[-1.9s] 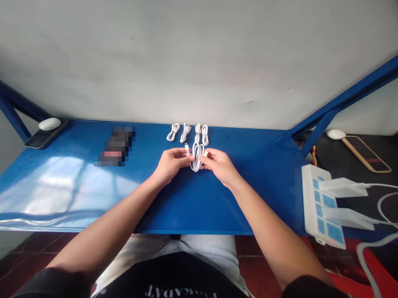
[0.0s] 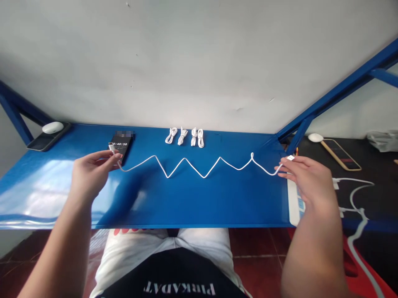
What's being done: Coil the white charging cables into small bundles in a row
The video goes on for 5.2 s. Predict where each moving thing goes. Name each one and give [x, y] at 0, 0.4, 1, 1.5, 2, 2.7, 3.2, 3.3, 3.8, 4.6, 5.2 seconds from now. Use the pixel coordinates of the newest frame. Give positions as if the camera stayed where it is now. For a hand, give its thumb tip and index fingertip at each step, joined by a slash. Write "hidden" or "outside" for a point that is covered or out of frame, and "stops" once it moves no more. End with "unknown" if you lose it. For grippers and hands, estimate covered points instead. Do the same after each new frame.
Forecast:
white charging cable: [196, 169] [195, 173] [199, 182] [194, 176] [190, 169] [189, 167] [190, 151] [188, 152] [186, 155] stops
left hand: [124, 156]/[119, 153] [127, 158]/[123, 154] [97, 159]/[91, 153] [150, 170]/[147, 169] [187, 165]/[181, 166] [189, 169]/[187, 161] [195, 155]/[191, 153] [195, 155]/[191, 153] [191, 153]/[188, 153] [187, 152]/[185, 152] [190, 150]/[193, 150]
right hand: [277, 161]/[284, 160] [274, 163]/[279, 162] [308, 170]/[319, 166] [241, 169]/[242, 167] [199, 169]/[199, 167] [191, 175]/[192, 171] [191, 158]/[196, 166] [190, 159]/[194, 166] [190, 158]/[191, 151] stops

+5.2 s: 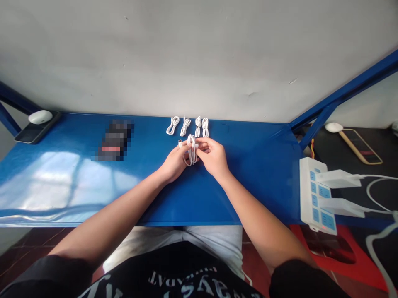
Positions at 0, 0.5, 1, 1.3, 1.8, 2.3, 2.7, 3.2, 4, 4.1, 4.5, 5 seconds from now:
white charging cable: [191, 150] [188, 151] [188, 151] [196, 153] [198, 152] [191, 151] [192, 151] [191, 148] [191, 142] [190, 142] [192, 145] [191, 149]
left hand: [194, 143]/[197, 142] [204, 156]/[200, 153] [206, 159]/[198, 164] [206, 170]/[203, 164] [206, 162]/[199, 166] [193, 155]/[200, 155] [194, 153]/[202, 155] [195, 150]/[195, 156] [191, 142]/[188, 155] [191, 143]/[187, 155] [192, 147]/[186, 158] [189, 151]/[182, 161]
right hand: [194, 148]/[193, 141] [195, 146]/[192, 142] [194, 147]/[192, 139] [187, 156]/[185, 146] [193, 150]/[191, 142] [229, 126]/[228, 126] [229, 128]/[226, 131] [191, 145]/[202, 149] [190, 150]/[201, 150] [190, 150]/[201, 149] [190, 154]/[198, 143] [190, 157]/[189, 155]

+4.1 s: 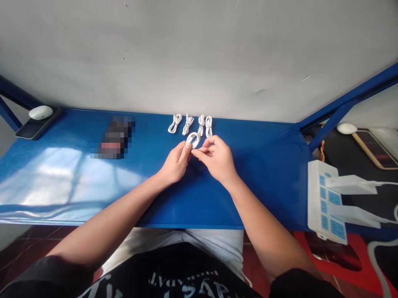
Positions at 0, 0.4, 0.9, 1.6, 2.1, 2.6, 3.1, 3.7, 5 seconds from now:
white charging cable: [193, 142] [195, 145] [194, 150] [190, 145] [192, 147] [193, 150] [190, 150] [191, 151] [201, 154]
left hand: [193, 143]/[189, 155] [194, 147]/[188, 158] [191, 152]/[183, 162] [193, 141]/[199, 148] [199, 149]/[199, 148] [200, 155]/[202, 150] [196, 148]/[197, 148] [198, 152]/[201, 150] [201, 157]/[204, 151]
right hand: [192, 151]/[204, 149] [192, 154]/[201, 142] [193, 158]/[191, 156] [195, 150]/[195, 156] [200, 149]/[200, 158] [196, 148]/[199, 158] [200, 152]/[195, 153] [197, 149]/[198, 157] [200, 152]/[202, 156]

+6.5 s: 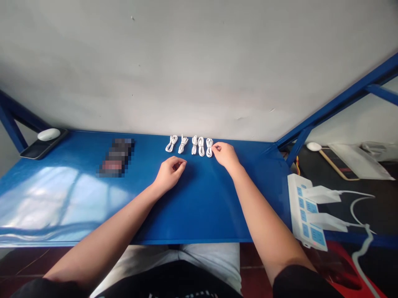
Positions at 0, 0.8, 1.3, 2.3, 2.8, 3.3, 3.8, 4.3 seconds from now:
white charging cable: [172, 143] [172, 143] [172, 143] [172, 143] [172, 143] [172, 143] [173, 143] [184, 158]
left hand: [187, 163]/[187, 165] [187, 180]/[184, 165] stops
right hand: [214, 148]/[212, 149] [192, 175]/[194, 165] [193, 175]/[195, 165] [192, 175]/[195, 165] [193, 175]/[195, 165] [192, 176]/[195, 165] [191, 166]/[191, 167] [191, 161]/[190, 164]

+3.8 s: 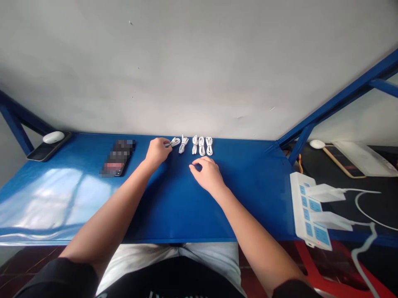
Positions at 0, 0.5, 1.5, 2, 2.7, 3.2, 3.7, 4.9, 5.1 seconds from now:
white charging cable: [173, 142] [184, 158] [185, 163] [186, 161] [186, 165] [187, 166] [188, 169] [195, 171] [196, 176]
left hand: [171, 148]/[171, 145] [190, 164]/[188, 159] [185, 164]/[186, 163] [190, 165]/[190, 161] [189, 164]/[191, 164] [190, 168]/[193, 166] [193, 171]/[193, 166] [196, 172]/[198, 168] [197, 177]/[199, 173]
right hand: [191, 166]/[192, 166] [191, 160]/[190, 163] [195, 165]/[185, 165] [191, 160]/[191, 162] [194, 166]/[192, 168] [192, 167]/[193, 168] [193, 170]/[194, 172] [201, 157]/[201, 160] [207, 153]/[207, 155]

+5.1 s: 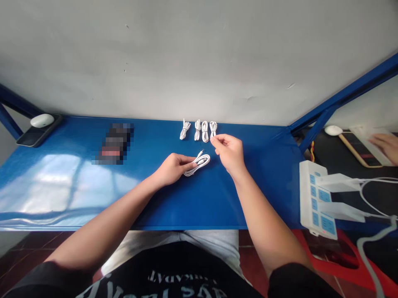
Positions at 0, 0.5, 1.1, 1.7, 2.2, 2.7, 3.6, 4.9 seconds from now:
white charging cable: [198, 164] [196, 170] [200, 162] [205, 169] [204, 171] [200, 161] [192, 154] hidden
white charging cable: [185, 129] [185, 129] [185, 129] [185, 129] [185, 129] [185, 129] hidden [191, 150]
left hand: [199, 165]/[201, 161] [199, 171]/[201, 170] [203, 162]/[202, 160] [203, 170]/[196, 174] [205, 169]/[200, 174] [191, 158]/[199, 159] unknown
right hand: [211, 138]/[210, 141] [233, 142]/[231, 144] [201, 156]/[199, 152] [204, 161]/[202, 155] [208, 159]/[208, 160] [205, 162]/[209, 165] [208, 148]/[210, 156] [197, 152]/[196, 154]

